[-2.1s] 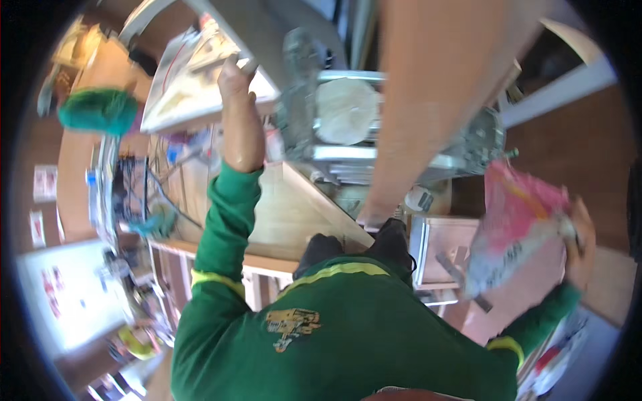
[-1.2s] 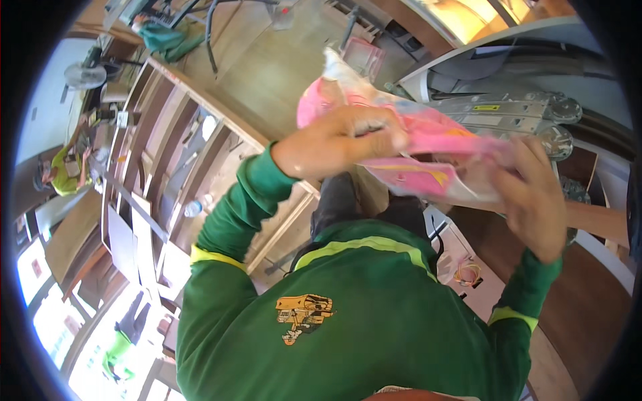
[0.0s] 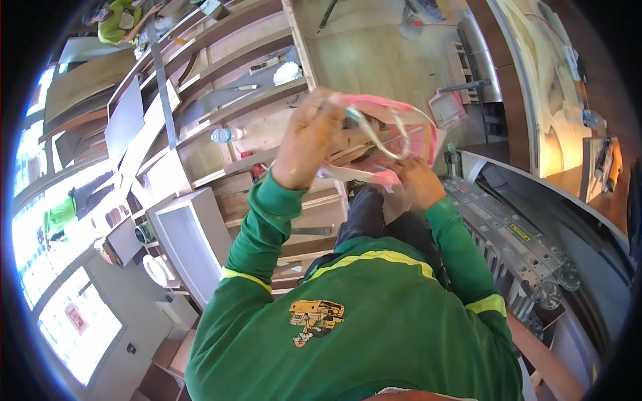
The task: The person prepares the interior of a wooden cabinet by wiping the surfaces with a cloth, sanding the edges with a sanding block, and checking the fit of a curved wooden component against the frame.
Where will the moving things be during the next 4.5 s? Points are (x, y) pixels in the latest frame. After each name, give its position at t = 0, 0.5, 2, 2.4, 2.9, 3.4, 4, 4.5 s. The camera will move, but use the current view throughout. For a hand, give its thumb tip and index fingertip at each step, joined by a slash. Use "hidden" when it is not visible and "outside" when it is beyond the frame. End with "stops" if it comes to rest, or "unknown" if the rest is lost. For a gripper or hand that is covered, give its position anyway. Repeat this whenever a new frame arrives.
pink and white plastic tool sack: (376, 140) (372, 163) (384, 91) (370, 73) (362, 75) (370, 73) (370, 77) (372, 82)
left hand: (337, 98)/(347, 112) (348, 127)/(350, 133) (348, 55)/(348, 64) (345, 53)/(343, 59) (347, 59)/(339, 64) (354, 66)/(348, 63) (346, 70)/(339, 65) (350, 77)/(345, 70)
right hand: (398, 182)/(390, 170) (393, 192)/(390, 187) (405, 125)/(402, 123) (387, 95)/(386, 96) (361, 87)/(356, 78) (361, 102)/(359, 99) (360, 85)/(359, 84) (371, 96)/(369, 93)

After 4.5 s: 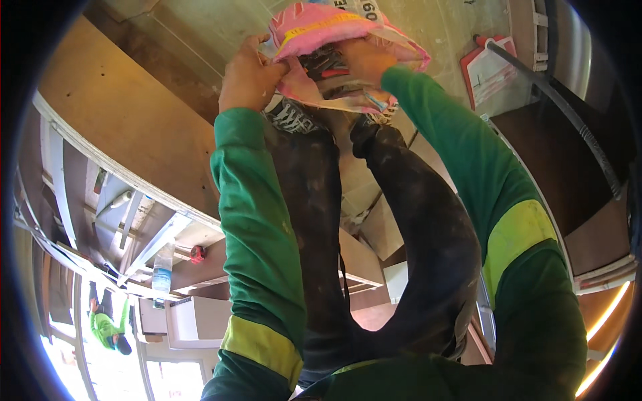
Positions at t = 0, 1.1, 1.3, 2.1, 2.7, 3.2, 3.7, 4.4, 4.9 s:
pink and white plastic tool sack: (346, 52) (335, 55) (338, 54) (373, 47) (349, 37) stops
left hand: (284, 61)/(264, 36) outside outside (332, 27)/(324, 7) (344, 148)/(329, 125) (355, 122)/(352, 99) (359, 119)/(359, 98) (240, 219)/(240, 203) (319, 246)/(318, 236)
right hand: (343, 57)/(335, 47) (343, 9)/(340, 2) (336, 7)/(334, 1) (350, 37)/(359, 30) (316, 33)/(330, 21) (332, 35)/(344, 22) (349, 43)/(358, 31) unknown

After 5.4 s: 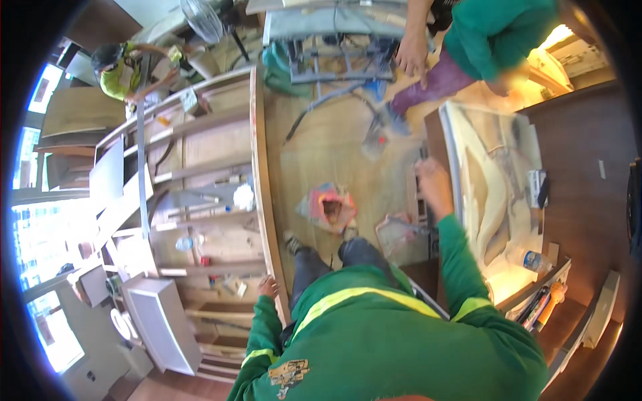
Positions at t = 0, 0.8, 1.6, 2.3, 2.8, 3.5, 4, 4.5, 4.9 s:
red long-handled dustpan: (395, 233) (406, 227) (385, 165) (397, 130) (405, 99) (405, 99) hidden hidden hidden
white cloth: (244, 197) (244, 197) (244, 197) (244, 197) (244, 197) (244, 197) (255, 195) (246, 213) (205, 222)
left hand: (273, 276)/(273, 272) (236, 277)/(236, 275) (257, 291)/(257, 287) (330, 324)/(328, 319) (324, 302)/(326, 302) (215, 257)/(210, 261) (211, 234)/(214, 238) (163, 228)/(166, 242) (164, 225)/(164, 236)
right hand: (422, 163)/(421, 168) (413, 220)/(416, 225) (411, 132)/(411, 132) (419, 101)/(422, 93) (332, 204)/(332, 190) (258, 191)/(264, 180) (254, 193)/(254, 183) (246, 217)/(241, 207) (200, 223)/(194, 218)

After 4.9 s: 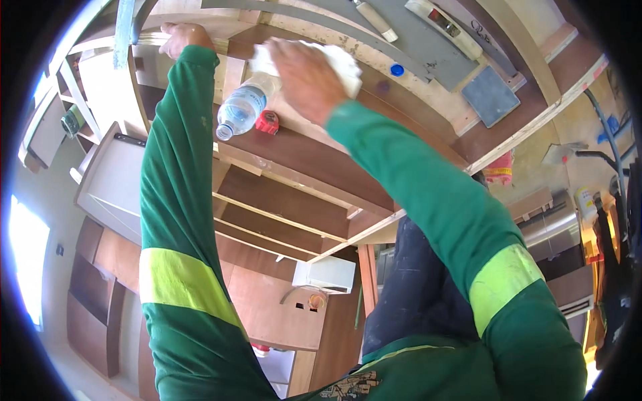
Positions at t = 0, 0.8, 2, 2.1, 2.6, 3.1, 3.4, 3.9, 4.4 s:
white cloth: (311, 68) (388, 117) (304, 82) (352, 101) (328, 94) (356, 109) (359, 112) stops
left hand: (176, 27)/(170, 47) (162, 38)/(172, 58) (161, 42)/(170, 62) (161, 42)/(171, 61) (159, 41)/(171, 60) (159, 43)/(169, 63) (162, 40)/(172, 60) (159, 43)/(168, 62) (157, 41)/(166, 62)
right hand: (300, 71)/(285, 46) (360, 117)/(347, 81) (266, 73)/(258, 59) (310, 90)/(303, 72) (284, 83)/(274, 68) (326, 102)/(314, 80) (328, 107)/(317, 88) (321, 102)/(309, 79) (315, 92)/(303, 83)

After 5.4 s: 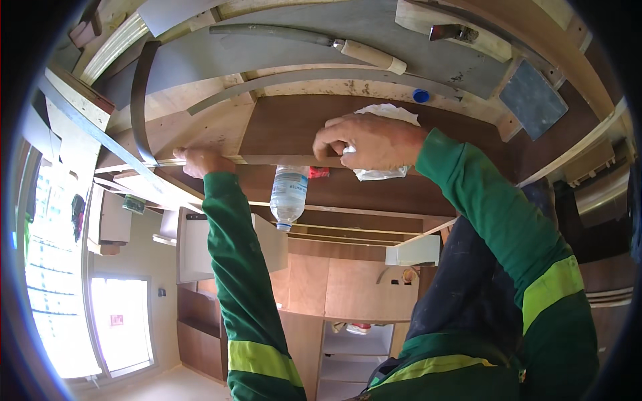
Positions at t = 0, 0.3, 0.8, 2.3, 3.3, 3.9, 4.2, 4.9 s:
white cloth: (385, 140) (386, 141) (388, 141) (386, 144) (392, 145) (355, 142) (351, 142) (370, 145)
right hand: (349, 159)/(338, 155) (351, 159)/(336, 153) (354, 157)/(340, 152) (354, 156)/(338, 149) (345, 159)/(340, 150) (309, 153)/(303, 146) (307, 151)/(301, 144) (321, 155)/(325, 148)

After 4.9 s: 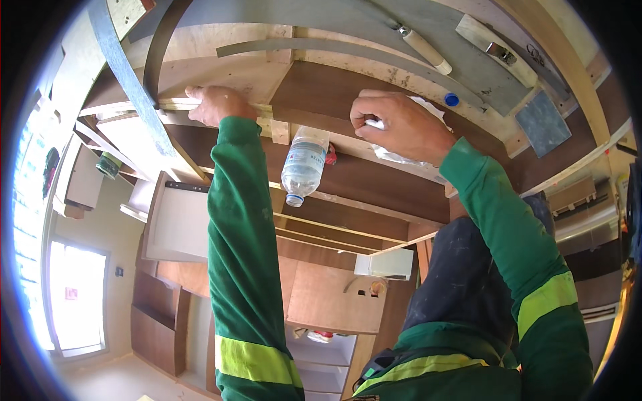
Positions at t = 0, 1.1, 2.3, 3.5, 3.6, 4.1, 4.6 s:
white cloth: (409, 128) (422, 136) (518, 100) stops
gray sanding block: (543, 123) (543, 123) (564, 123) (362, 132) (393, 153) (385, 147) (375, 135)
left hand: (187, 92)/(202, 105) (188, 90)/(201, 104) (197, 74)/(204, 96) (198, 84)/(211, 98) stops
right hand: (359, 128)/(363, 122) (374, 141)/(366, 128) (537, 122)/(562, 99) (385, 145)/(344, 113) (407, 159)/(371, 127) (394, 155)/(361, 124) (384, 147)/(351, 111)

